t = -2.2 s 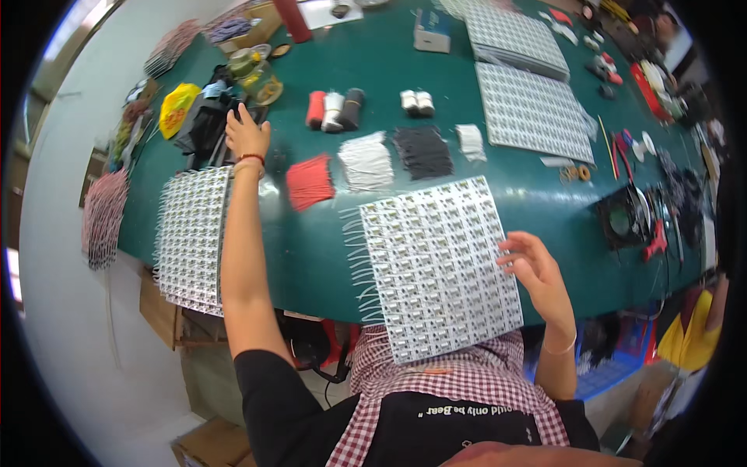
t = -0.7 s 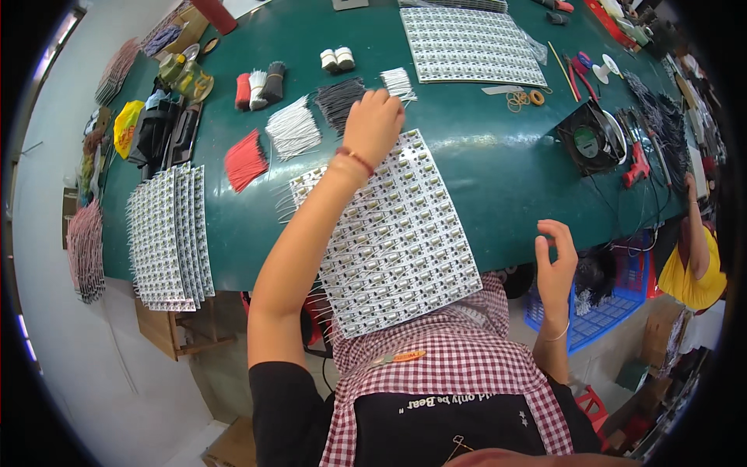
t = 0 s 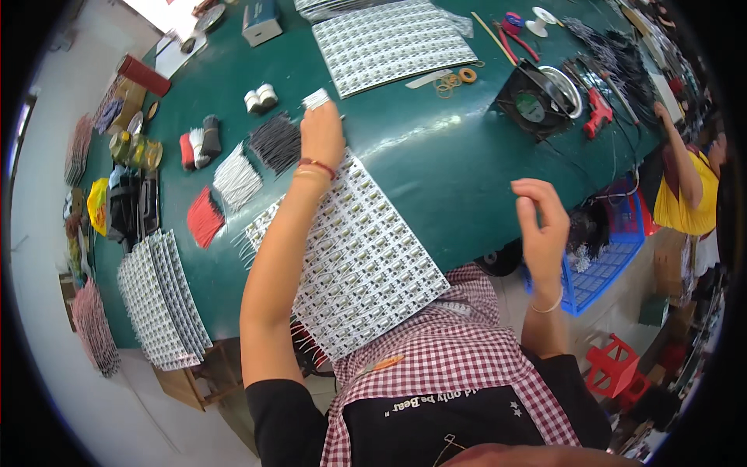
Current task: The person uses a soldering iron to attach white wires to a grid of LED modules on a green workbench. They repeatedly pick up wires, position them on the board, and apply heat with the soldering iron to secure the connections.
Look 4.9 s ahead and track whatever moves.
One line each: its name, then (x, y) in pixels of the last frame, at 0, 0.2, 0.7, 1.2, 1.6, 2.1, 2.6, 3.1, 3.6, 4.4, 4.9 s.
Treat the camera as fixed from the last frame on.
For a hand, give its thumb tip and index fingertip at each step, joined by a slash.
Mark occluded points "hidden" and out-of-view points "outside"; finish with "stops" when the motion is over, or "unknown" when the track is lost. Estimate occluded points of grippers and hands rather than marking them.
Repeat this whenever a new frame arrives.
small bunch of short white wires: (331, 116) (351, 146) (395, 257) (403, 269) (398, 267) (397, 264) (396, 261) (399, 267) (410, 274) (375, 275) (304, 263)
left hand: (333, 123)/(330, 118) (354, 145)/(350, 142) (397, 263)/(400, 261) (404, 266)/(402, 266) (397, 267)/(396, 267) (394, 264)/(394, 263) (389, 262)/(390, 257) (394, 269)/(393, 265) (405, 275)/(406, 270) (378, 268)/(379, 265) (316, 250)/(313, 253)
right hand: (521, 199)/(518, 192) (466, 212)/(463, 196) (397, 270)/(404, 261) (407, 270)/(415, 263) (404, 268)/(409, 261) (402, 267)/(406, 260) (406, 262)/(406, 259) (404, 271)/(405, 263) (413, 266)/(413, 269) (615, 144)/(610, 144) (605, 116)/(605, 119)

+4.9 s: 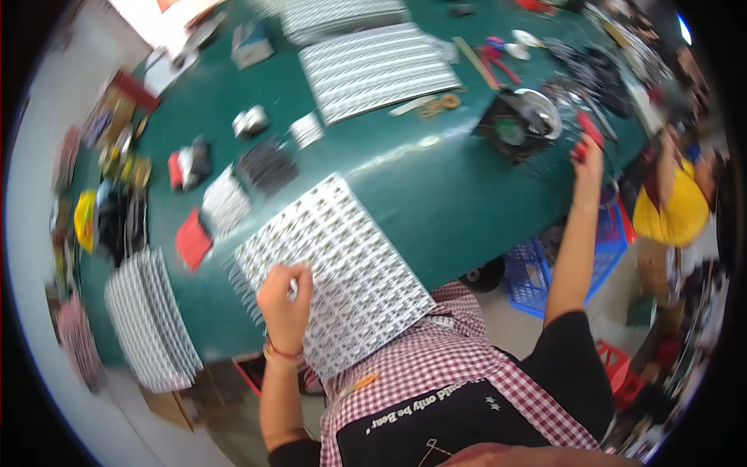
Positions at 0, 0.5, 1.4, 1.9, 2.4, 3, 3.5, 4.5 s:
red soldering gun: (587, 128) (430, 183) (301, 212) (297, 213) (299, 215) (297, 207) (295, 209) (317, 191)
small bunch of short white wires: (294, 285) (294, 221) (296, 214) (296, 213) (297, 212) (290, 207) (294, 208) (308, 198)
left hand: (305, 272)/(302, 276) (288, 231)/(293, 221) (290, 229)/(293, 218) (291, 229)/(293, 219) (290, 227)/(294, 219) (281, 223)/(286, 212) (284, 222)/(290, 211) (296, 212)/(304, 201)
right hand: (582, 133)/(583, 136) (522, 215)/(496, 193) (370, 248)/(375, 243) (370, 249)/(377, 246) (371, 250)/(377, 246) (372, 243)/(381, 239) (369, 243)/(375, 242) (384, 230)/(389, 223)

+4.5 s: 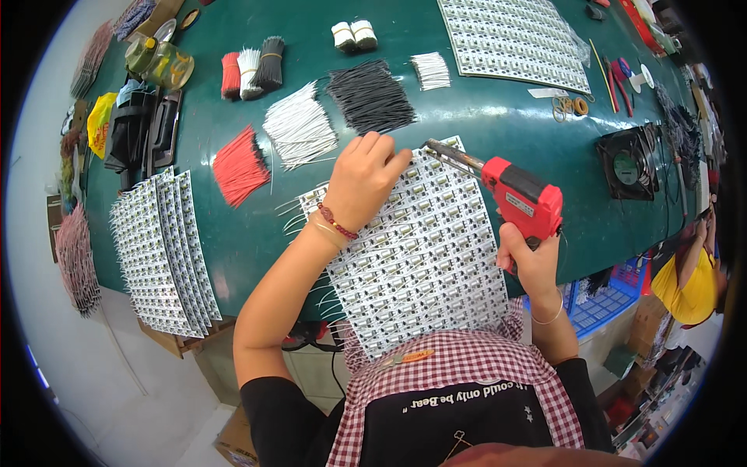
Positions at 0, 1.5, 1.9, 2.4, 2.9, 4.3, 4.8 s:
red soldering gun: (514, 190) (515, 197) (507, 200) (517, 200) (510, 201) (522, 210) (505, 218)
right hand: (500, 226)/(503, 217) (503, 231)/(504, 226) (494, 236)/(497, 233) (502, 237)/(505, 232) (500, 235)/(501, 227) (512, 245)/(504, 228) (494, 251)/(497, 250)

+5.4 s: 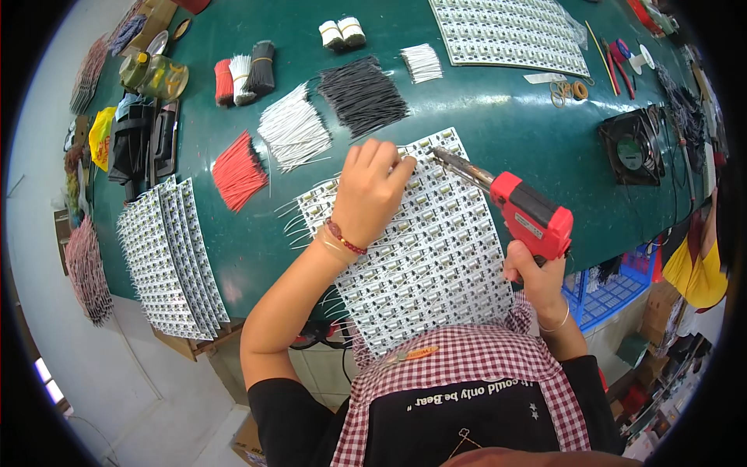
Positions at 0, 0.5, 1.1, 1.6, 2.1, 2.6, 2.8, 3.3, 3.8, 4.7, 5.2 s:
red soldering gun: (523, 207) (517, 209) (522, 210) (512, 208) (531, 202) (538, 208) (526, 215) (519, 219) (514, 226) (529, 227) (524, 228)
small bunch of short white wires: (413, 158) (417, 166) (417, 166) (418, 166) (418, 166) (420, 172) (416, 173) (419, 173) (420, 173) (422, 174) (421, 184)
left hand: (400, 173)/(411, 164) (407, 182)/(414, 173) (404, 182)/(414, 173) (404, 183)/(414, 174) (403, 184)/(414, 174) (402, 189)/(416, 175) (400, 190)/(416, 178) (405, 188)/(417, 176) (406, 190)/(413, 178) (407, 192)/(414, 178) (407, 204)/(417, 189)
right hand: (507, 243)/(507, 229) (504, 246)/(506, 241) (506, 248)/(510, 238) (500, 246)/(503, 241) (522, 237)/(515, 219) (532, 242)/(517, 226) (518, 248)/(511, 238) (512, 254)/(505, 245) (508, 256)/(503, 263) (519, 261)/(511, 238) (516, 262)/(508, 244)

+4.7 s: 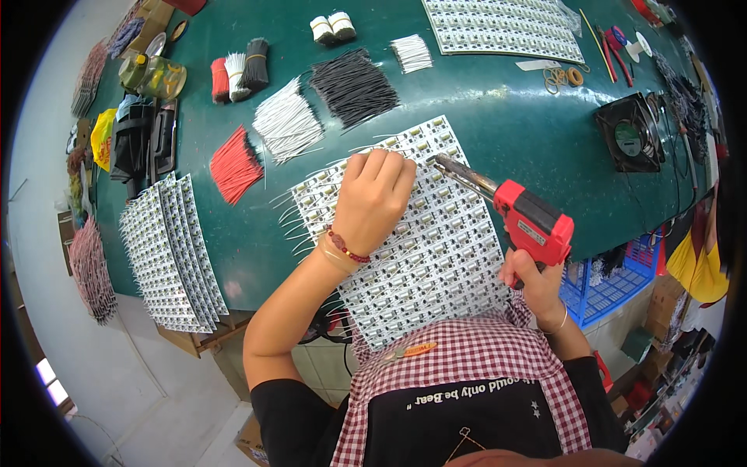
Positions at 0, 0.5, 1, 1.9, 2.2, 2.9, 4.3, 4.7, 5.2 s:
red soldering gun: (525, 215) (520, 216) (519, 215) (519, 216) (516, 214) (516, 215) (566, 197) (558, 202) (504, 233)
small bunch of short white wires: (414, 162) (414, 172) (414, 174) (416, 172) (417, 171) (419, 174) (370, 149) (423, 232) (445, 265)
left hand: (400, 180)/(406, 166) (400, 192)/(410, 176) (399, 193)/(411, 177) (401, 191)/(411, 173) (402, 191)/(412, 174) (404, 194)/(416, 178) (371, 174)/(383, 159) (443, 221)/(445, 220) (467, 256)/(467, 257)
right hand: (516, 249)/(508, 227) (512, 250)/(505, 232) (511, 246)/(506, 252) (511, 247)/(508, 253) (502, 252)/(503, 245) (502, 252)/(503, 246) (546, 239)/(533, 237) (526, 254)/(531, 229) (495, 276)/(511, 232)

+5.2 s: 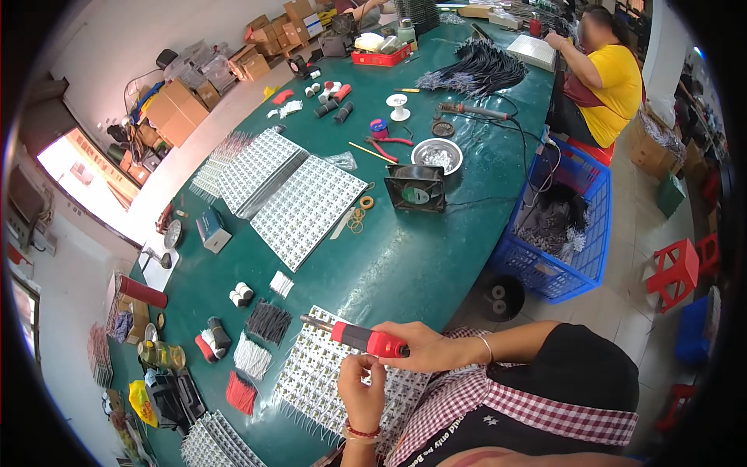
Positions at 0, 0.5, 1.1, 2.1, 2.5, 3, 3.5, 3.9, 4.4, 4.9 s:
red soldering gun: (362, 339) (371, 333) (389, 350) (411, 293) (396, 308) (398, 319) (398, 319) (407, 317) stops
small bunch of short white wires: (365, 377) (370, 385) (387, 389) (338, 370) (327, 342) (327, 342) (326, 341) (330, 343) stops
left hand: (378, 364)/(374, 364) (383, 371)/(381, 374) (393, 388)/(390, 385) (338, 371)/(335, 371) (329, 356)/(329, 350) (328, 354)/(329, 347) (329, 355)/(329, 347) (332, 354)/(329, 349) stops
right hand: (381, 362)/(368, 335) (384, 363)/(380, 346) (405, 380)/(393, 360) (422, 321)/(414, 311) (406, 330)/(402, 323) (407, 346)/(406, 338) (407, 340)/(415, 347) (415, 341)/(410, 337) (415, 350)/(415, 341) (415, 350)/(413, 340)

